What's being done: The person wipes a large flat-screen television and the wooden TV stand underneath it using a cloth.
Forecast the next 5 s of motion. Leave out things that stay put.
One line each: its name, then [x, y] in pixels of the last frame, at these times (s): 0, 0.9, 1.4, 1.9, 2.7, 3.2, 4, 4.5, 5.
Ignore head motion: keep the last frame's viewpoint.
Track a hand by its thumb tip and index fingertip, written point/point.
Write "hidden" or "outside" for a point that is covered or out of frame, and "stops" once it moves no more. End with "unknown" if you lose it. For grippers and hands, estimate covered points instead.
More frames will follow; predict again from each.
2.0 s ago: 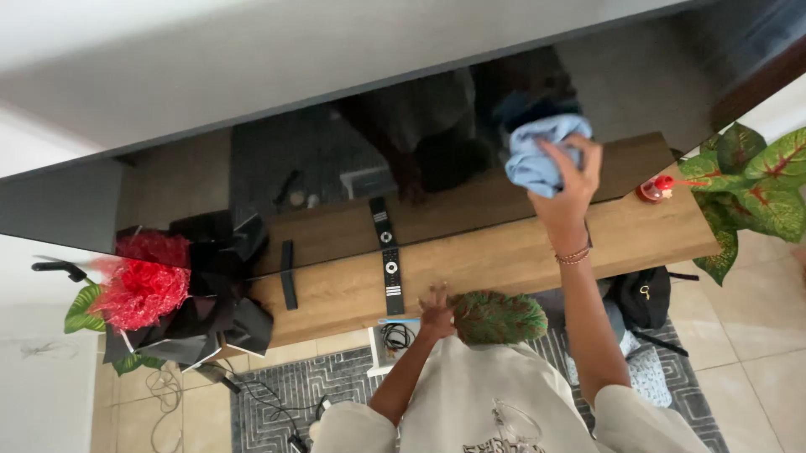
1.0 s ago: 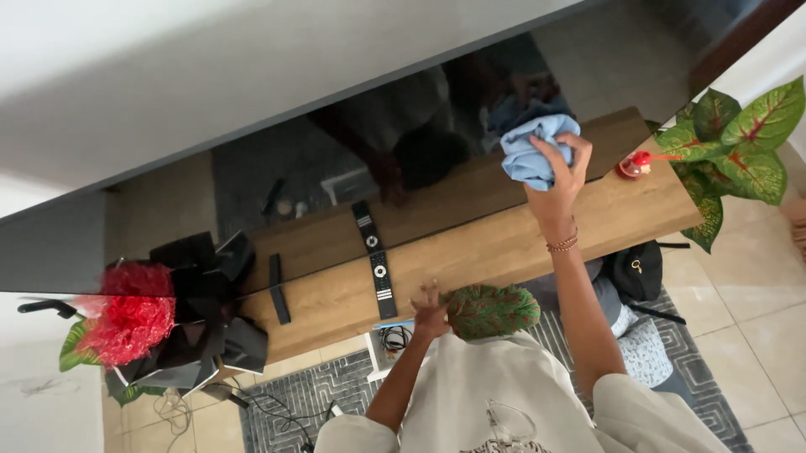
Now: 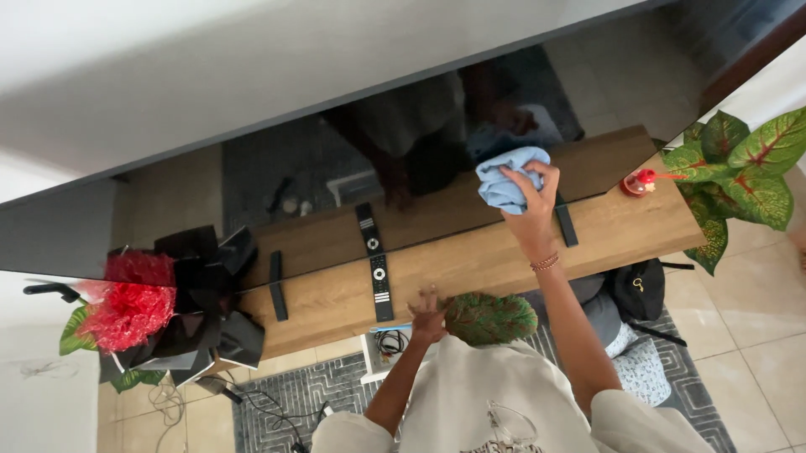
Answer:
light blue cloth: [510, 179] [531, 175] [522, 185] [515, 191] [522, 192] [518, 191] [511, 198] [519, 193] [530, 194]
right hand: [498, 193]/[503, 169] [520, 195]/[528, 164] [515, 202]/[518, 174] [510, 205]/[510, 181] [518, 204]/[519, 181] [512, 206]/[515, 182] [504, 214]/[510, 189] [510, 213]/[516, 184] [523, 207]/[529, 183]

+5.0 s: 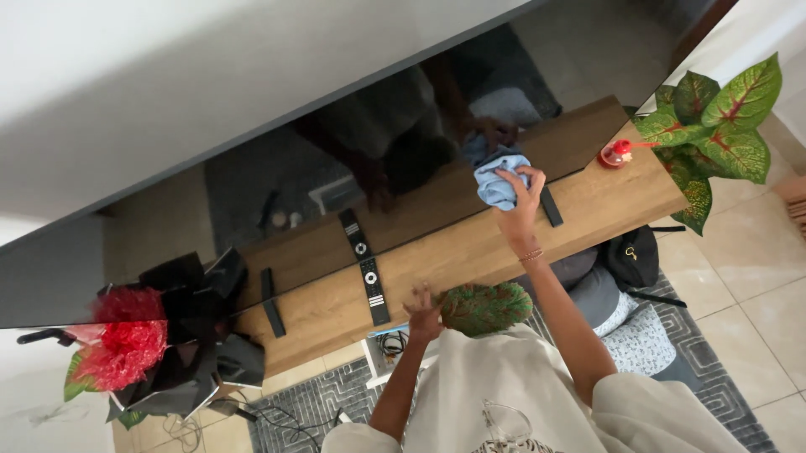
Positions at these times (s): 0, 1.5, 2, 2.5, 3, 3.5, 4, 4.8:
light blue cloth: [501, 181] [493, 190] [507, 188] [492, 204] [488, 202] [487, 213] [492, 216] [485, 222]
right hand: [496, 196]/[498, 171] [490, 203]/[491, 181] [503, 201]/[505, 178] [486, 216]/[490, 196] [483, 215]/[488, 193] [478, 223]/[484, 203] [487, 225]/[505, 199] [489, 239]/[485, 207]

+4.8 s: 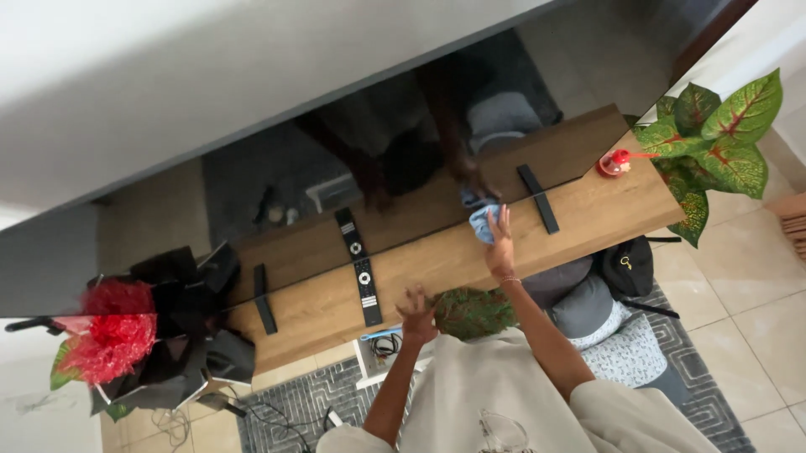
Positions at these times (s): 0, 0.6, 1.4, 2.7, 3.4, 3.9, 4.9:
light blue cloth: [486, 223] [486, 229] [500, 209] [490, 223] [506, 210] [517, 197] [562, 119]
right hand: [490, 241]/[487, 208] [485, 242]/[485, 212] [499, 219]/[508, 195] [490, 229]/[496, 210] [507, 214]/[515, 196] [516, 207]/[524, 184] [561, 135]/[571, 102]

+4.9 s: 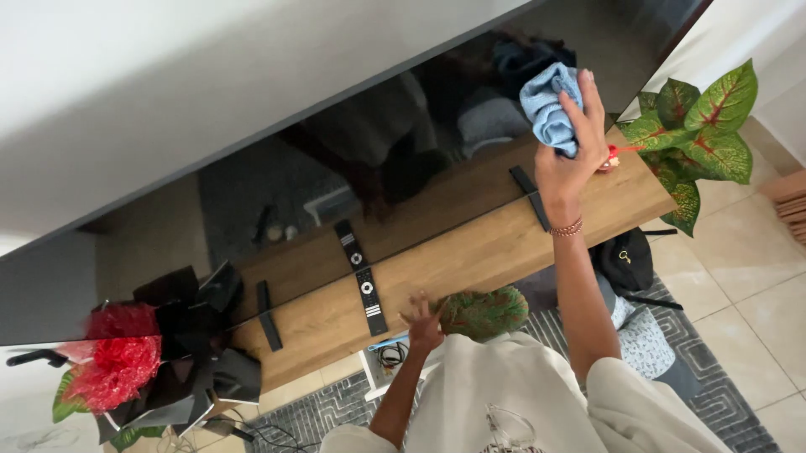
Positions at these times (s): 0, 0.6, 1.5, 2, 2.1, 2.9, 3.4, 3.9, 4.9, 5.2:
light blue cloth: [553, 108] [549, 130] [546, 141] [563, 131] [544, 139] [550, 149] [542, 160] [533, 167] [535, 168] [528, 179]
right hand: [553, 124]/[561, 91] [541, 149]/[545, 120] [536, 162]/[530, 138] [552, 150]/[552, 123] [537, 174]/[529, 140] [545, 175]/[540, 143] [539, 188]/[527, 158] [523, 186]/[518, 165] [529, 182]/[527, 162] [520, 195]/[518, 175]

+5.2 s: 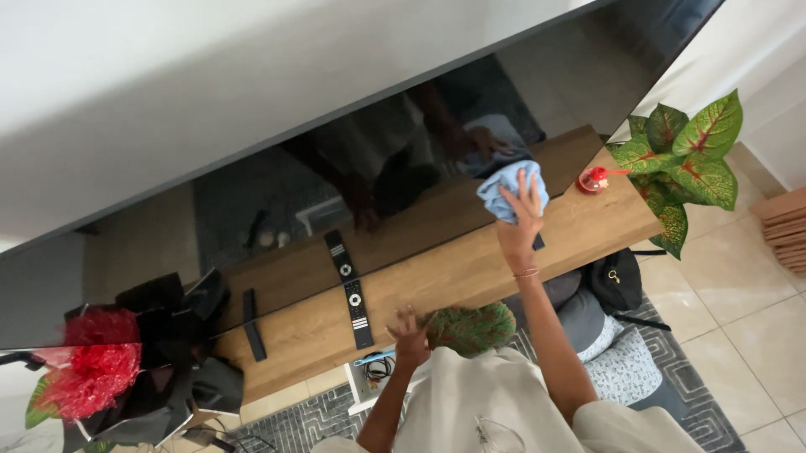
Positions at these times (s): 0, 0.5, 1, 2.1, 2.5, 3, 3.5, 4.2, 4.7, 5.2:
light blue cloth: [510, 191] [499, 196] [500, 198] [498, 205] [502, 212] [491, 216] [487, 217] [483, 223] [489, 225] [496, 227]
right hand: [502, 207]/[500, 187] [489, 208]/[487, 194] [494, 216]/[489, 196] [492, 221]/[489, 202] [500, 228]/[495, 209] [484, 230]/[480, 214] [479, 234]/[475, 217] [482, 237]/[479, 220] [486, 236]/[487, 219] [495, 235]/[495, 221]

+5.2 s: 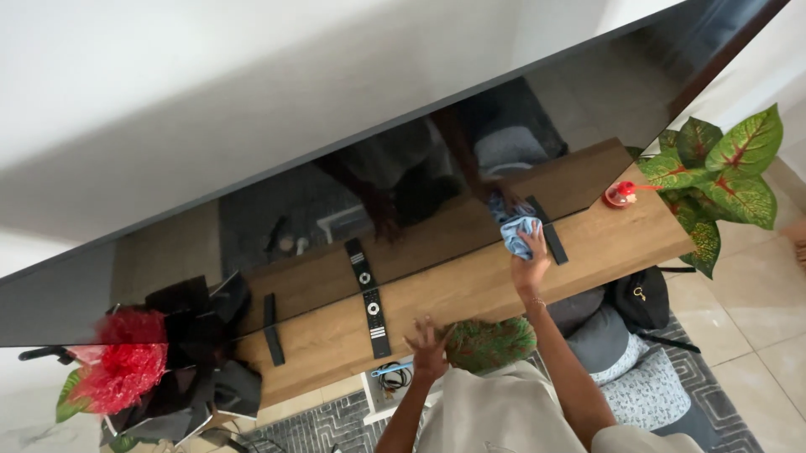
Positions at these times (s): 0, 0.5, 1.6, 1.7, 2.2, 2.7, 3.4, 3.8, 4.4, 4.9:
light blue cloth: [520, 235] [506, 245] [499, 248] [513, 242] [505, 247] [526, 236] [532, 225] [519, 238] [511, 248] [512, 243]
right hand: [519, 243]/[519, 229] [505, 256]/[504, 237] [503, 260]/[499, 242] [515, 254]/[514, 236] [509, 265]/[504, 239] [527, 244]/[527, 229] [533, 238]/[532, 220] [523, 236]/[524, 231] [513, 263]/[510, 243] [514, 256]/[513, 239]

